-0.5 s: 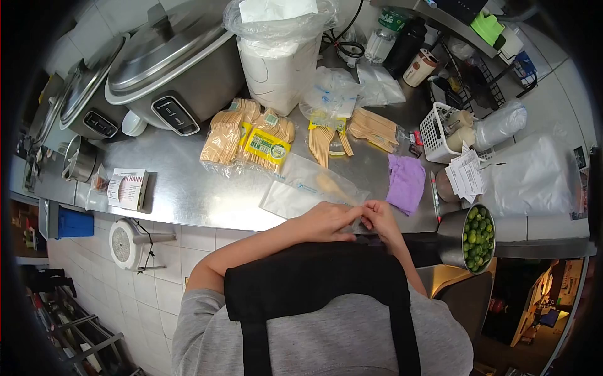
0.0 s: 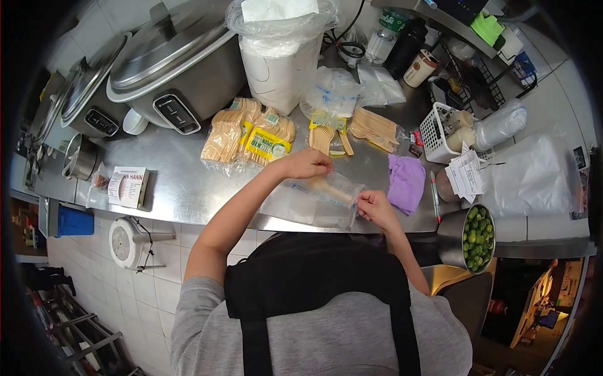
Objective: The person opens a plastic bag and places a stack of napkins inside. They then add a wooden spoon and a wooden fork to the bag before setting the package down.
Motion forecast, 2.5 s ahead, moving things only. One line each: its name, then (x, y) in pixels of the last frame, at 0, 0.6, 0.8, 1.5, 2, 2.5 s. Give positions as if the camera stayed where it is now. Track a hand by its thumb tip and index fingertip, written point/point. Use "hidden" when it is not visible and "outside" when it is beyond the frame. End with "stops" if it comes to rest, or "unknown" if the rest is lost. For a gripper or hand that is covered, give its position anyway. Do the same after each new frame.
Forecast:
clear plastic bag with napkins and wooden cutlery: (314, 198) (320, 164) (336, 154) (325, 138) (310, 116) (316, 140)
left hand: (328, 172)/(328, 171) (314, 137)/(311, 136) (317, 134)/(311, 134) (284, 144)/(290, 141) (263, 134)/(271, 132) (270, 147)/(277, 147)
right hand: (355, 201)/(351, 204) (356, 183)/(357, 184) (389, 148)/(387, 137) (396, 111)/(393, 107) (384, 149)/(386, 144) (378, 122)/(378, 116)

